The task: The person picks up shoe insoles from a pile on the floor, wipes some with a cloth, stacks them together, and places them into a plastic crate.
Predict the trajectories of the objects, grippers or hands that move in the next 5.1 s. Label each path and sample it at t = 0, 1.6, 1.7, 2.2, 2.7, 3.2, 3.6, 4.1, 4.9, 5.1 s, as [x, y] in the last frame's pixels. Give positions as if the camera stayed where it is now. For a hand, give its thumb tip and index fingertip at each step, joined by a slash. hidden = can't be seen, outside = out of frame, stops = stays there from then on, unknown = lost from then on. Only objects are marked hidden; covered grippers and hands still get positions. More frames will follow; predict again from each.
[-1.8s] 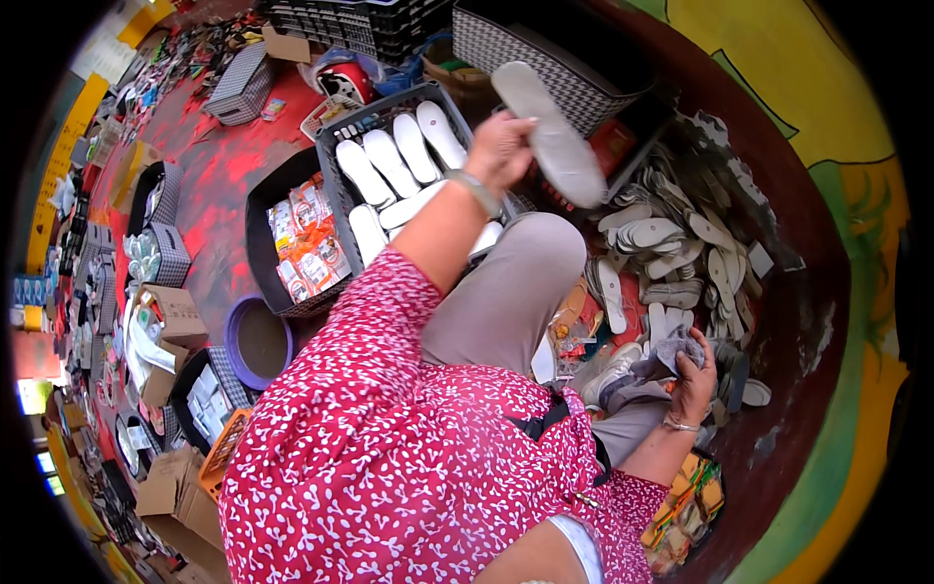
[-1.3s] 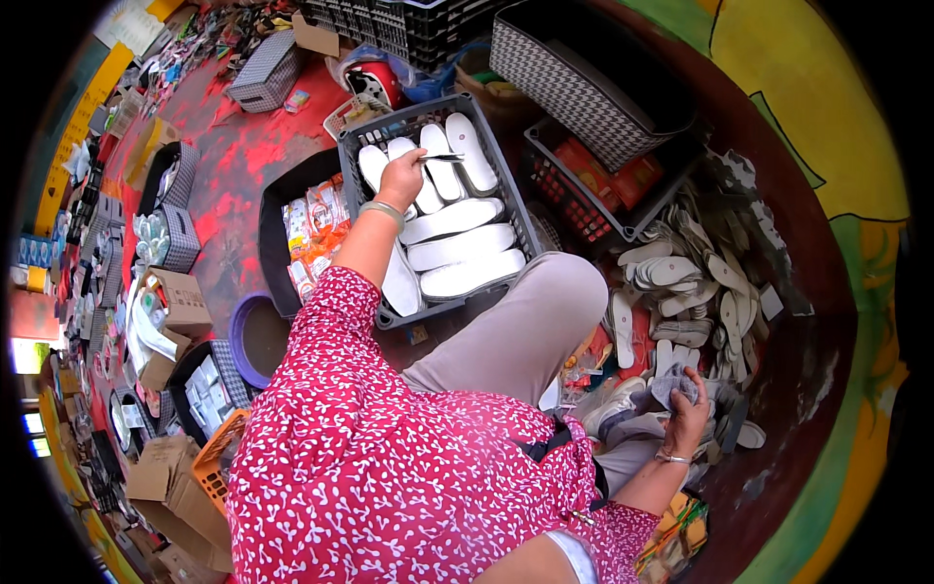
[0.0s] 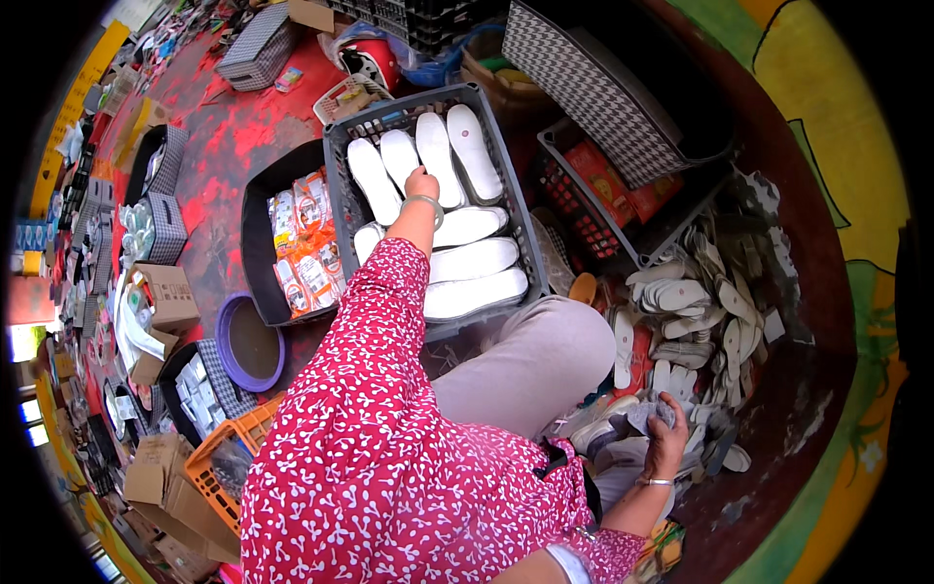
grey cloth: [652, 418] [668, 477] [671, 480] [679, 491] [676, 485] [709, 465] [712, 441] [698, 451] [604, 466] [591, 467]
white insole: [435, 158] [452, 167] stops
white insole: hidden hidden hidden hidden hidden [683, 354] [710, 378] [649, 327] [596, 415] [589, 411]
left hand: [424, 176]/[421, 166] [644, 299]/[643, 297] [642, 296]/[641, 295] [603, 279]/[601, 276] [630, 323]/[630, 322] [694, 370]/[692, 369] [709, 418]/[731, 393] [683, 383]/[690, 413] [631, 445]/[615, 455] [619, 435]/[605, 433]
right hand: [653, 418]/[663, 392] [709, 465]/[700, 462] [709, 466]/[700, 462] [707, 475]/[699, 471] [708, 467]/[699, 463] [729, 477]/[733, 461] [728, 459]/[739, 433] [724, 455]/[728, 433] [617, 431]/[606, 430] [606, 436]/[601, 429]

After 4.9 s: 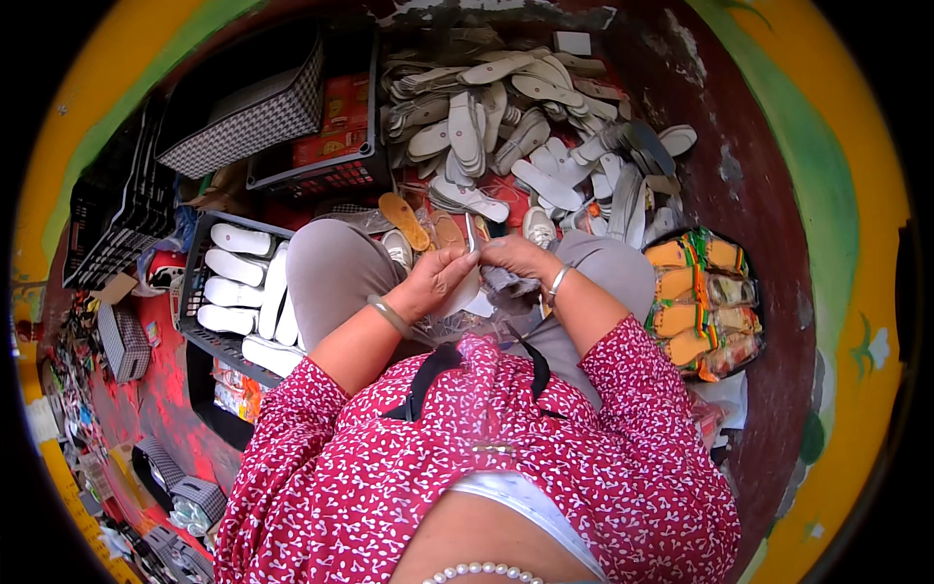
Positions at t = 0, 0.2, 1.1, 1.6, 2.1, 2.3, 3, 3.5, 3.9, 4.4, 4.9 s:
grey cloth: [508, 286] [509, 298] [498, 309] [524, 272] [536, 262] [540, 255] [543, 257] [543, 255] [570, 225] [511, 146] [528, 143]
white insole: [468, 263] [473, 264] hidden hidden [467, 286] stops
bundle of white insoles: [466, 134] [466, 134] [466, 134] [466, 134] [466, 134] [460, 130] [465, 132] [468, 171] [473, 92] [436, 93] [415, 81]
white insole: hidden hidden hidden hidden hidden hidden hidden hidden hidden [486, 66] [499, 96]
left hand: [470, 256]/[475, 275] [470, 259]/[469, 269] [460, 276]/[454, 264] [501, 196]/[490, 189] [462, 166]/[430, 166] [465, 156]/[440, 157] [473, 154]/[464, 161] [458, 185]/[465, 182] [442, 127]/[475, 110] [409, 98]/[447, 97] [390, 96]/[419, 88]
right hand: [473, 257]/[475, 264] [479, 268]/[482, 266] [479, 271]/[470, 267] [508, 233]/[495, 239] [515, 226]/[503, 234] [522, 224]/[510, 232] [525, 228]/[513, 235] [531, 214]/[519, 218] [576, 190]/[562, 172] [492, 79]/[476, 79] [521, 87]/[516, 88]

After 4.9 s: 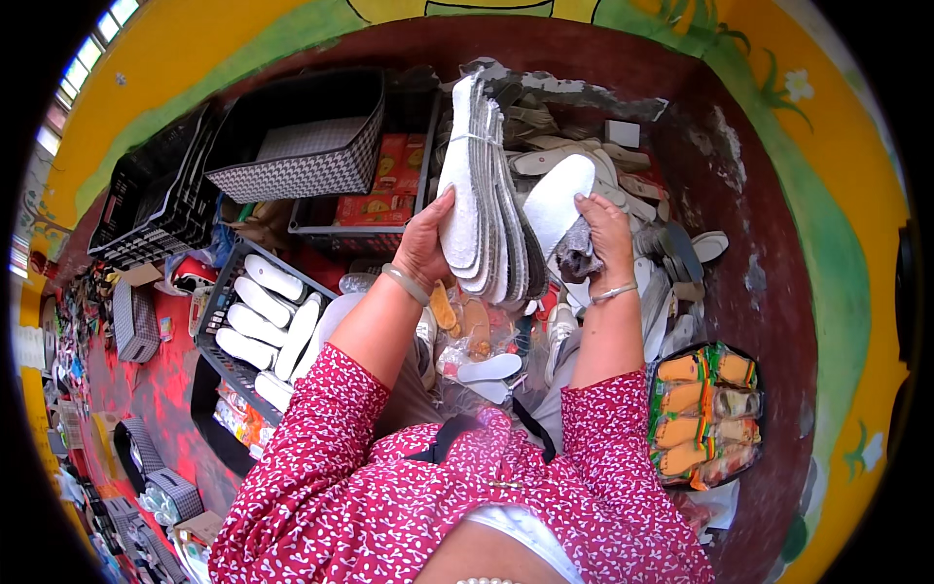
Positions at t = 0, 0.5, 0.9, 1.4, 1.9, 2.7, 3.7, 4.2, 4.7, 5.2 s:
grey cloth: [575, 254] [563, 254] [569, 255] [572, 258] hidden hidden [550, 306] [542, 307] [544, 308] [615, 326]
bundle of white insoles: [483, 197] [515, 217] [526, 241] [521, 234] [537, 231] [510, 214] [514, 208] [508, 210] [505, 205] [497, 202]
small stack of white insoles: hidden hidden hidden hidden hidden hidden hidden hidden [526, 220] [622, 258]
left hand: [452, 189]/[482, 184] [502, 220]/[511, 209] [512, 238]/[522, 227] [513, 250]/[511, 220] [512, 260]/[517, 224] [494, 219]/[498, 203] [493, 206]/[503, 192] [518, 230]/[521, 213] [511, 240]/[520, 217] [486, 227]/[512, 207]
right hand: [579, 196]/[574, 195] [570, 204]/[578, 195] [580, 211]/[586, 204] [582, 213]/[586, 207] [557, 227]/[565, 221] [628, 243]/[628, 236] [529, 251]/[514, 235] [519, 258]/[522, 234] [520, 257]/[524, 233] [636, 264]/[624, 253]

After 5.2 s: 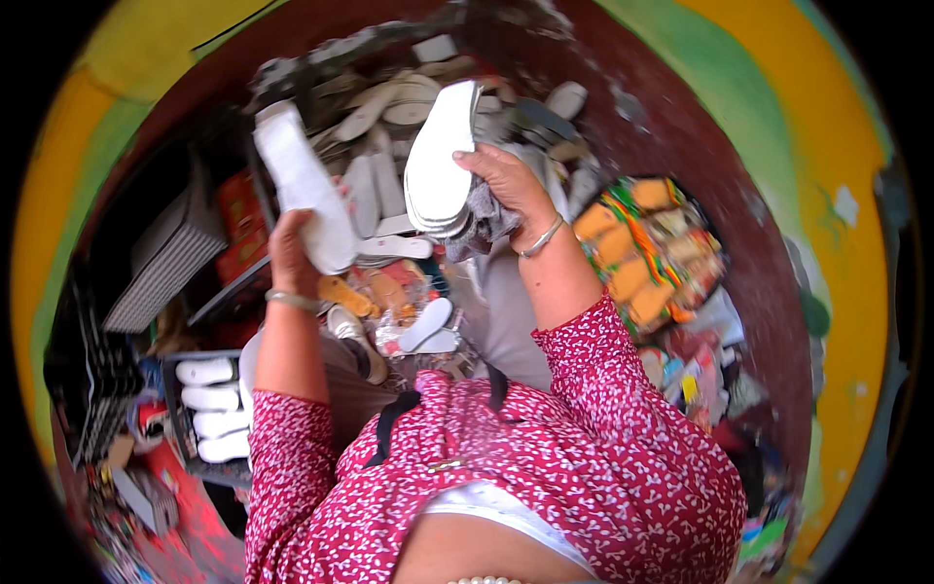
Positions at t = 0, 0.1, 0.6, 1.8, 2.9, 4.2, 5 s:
grey cloth: [483, 226] [551, 226] [648, 323] [413, 197] [445, 187] [420, 215] [417, 269]
bundle of white insoles: [305, 187] [309, 184] [335, 189] [356, 209] [393, 218] [377, 240] [325, 230]
small stack of white insoles: [442, 161] [518, 155] [641, 268] [627, 287] stops
left hand: [310, 214]/[329, 180] [314, 211]/[330, 177] [336, 217]/[351, 188] [356, 270]/[364, 216] [384, 255]/[391, 225] [385, 236]/[369, 203] [313, 212]/[310, 201]
right hand: [465, 157]/[452, 154] [543, 160]/[527, 155] [641, 278]/[637, 265] [386, 167]/[380, 145] [421, 147]/[424, 124] [392, 171]/[393, 158] [363, 242]/[363, 248]

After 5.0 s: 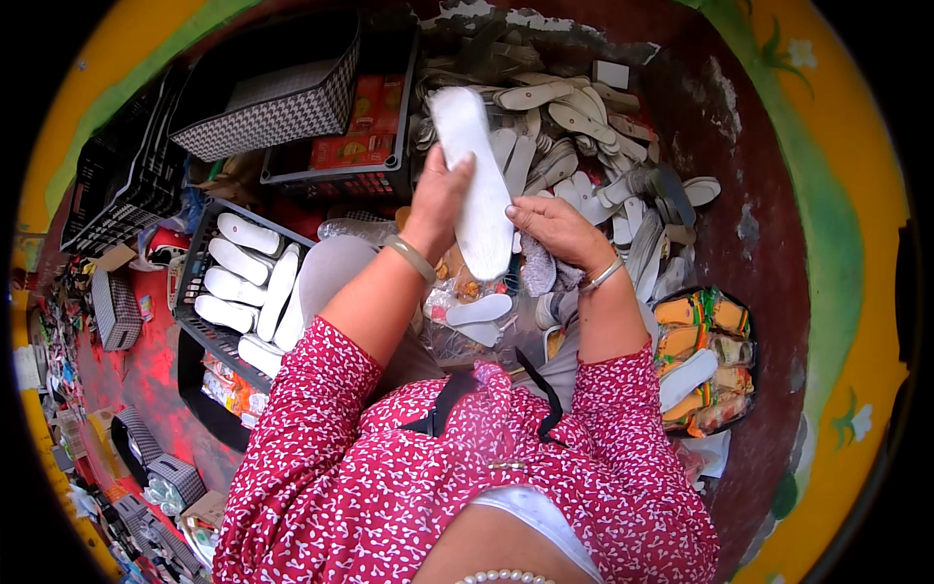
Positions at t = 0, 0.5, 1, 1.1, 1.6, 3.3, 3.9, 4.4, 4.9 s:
grey cloth: [537, 267] [515, 278] [517, 299] [544, 290] [529, 151] [601, 166] [473, 203] [442, 285] [541, 235]
bundle of white insoles: [473, 181] [443, 171] [460, 181] [462, 188] [487, 233] [506, 236] [482, 214] [421, 181] [475, 215]
left hand: [472, 158]/[471, 146] [424, 141]/[427, 137] [447, 143]/[461, 149] [458, 146]/[473, 155] [497, 175]/[510, 197] [520, 199]/[529, 217] [479, 162]/[493, 181] [402, 144]/[419, 158] [485, 180]/[519, 211]
right hand: [505, 215]/[496, 218] [485, 235]/[475, 229] [481, 255]/[480, 257] [516, 226]/[509, 232] [530, 153]/[546, 127] [618, 161]/[623, 158] [499, 211]/[497, 195] [457, 280]/[441, 266] [564, 169]/[553, 164]

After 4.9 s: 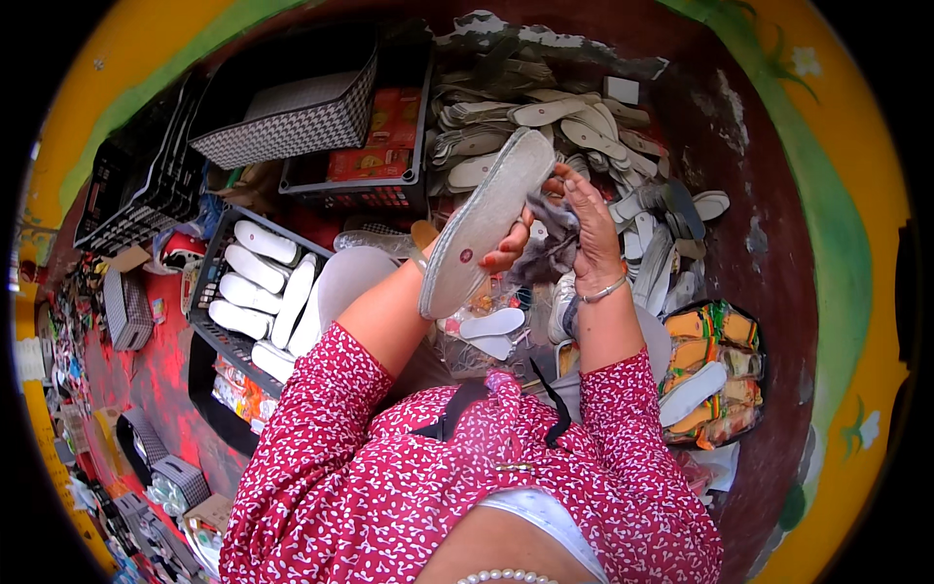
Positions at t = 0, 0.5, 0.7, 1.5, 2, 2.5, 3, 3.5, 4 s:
grey cloth: [549, 241] [565, 250] [578, 246] [574, 250] [577, 240] [580, 204] [541, 221] [573, 165] [528, 208]
bundle of white insoles: [486, 222] [523, 240] [522, 246] [520, 247] [526, 243] [525, 238] [503, 202] [526, 235] [499, 200]
left hand: [495, 189]/[528, 218] [537, 222]/[540, 183] [533, 233]/[540, 180] [529, 233]/[543, 185] [537, 229]/[546, 219] [523, 210]/[542, 210] [495, 180]/[519, 176] [530, 219]/[544, 200] [491, 180]/[503, 169]
right hand: [570, 177]/[559, 174] [581, 183]/[575, 170] [588, 184]/[583, 155] [585, 189]/[577, 161] [603, 185]/[594, 176] [598, 175]/[591, 167] [547, 190]/[545, 173] [584, 178]/[587, 158] [541, 210]/[527, 191]

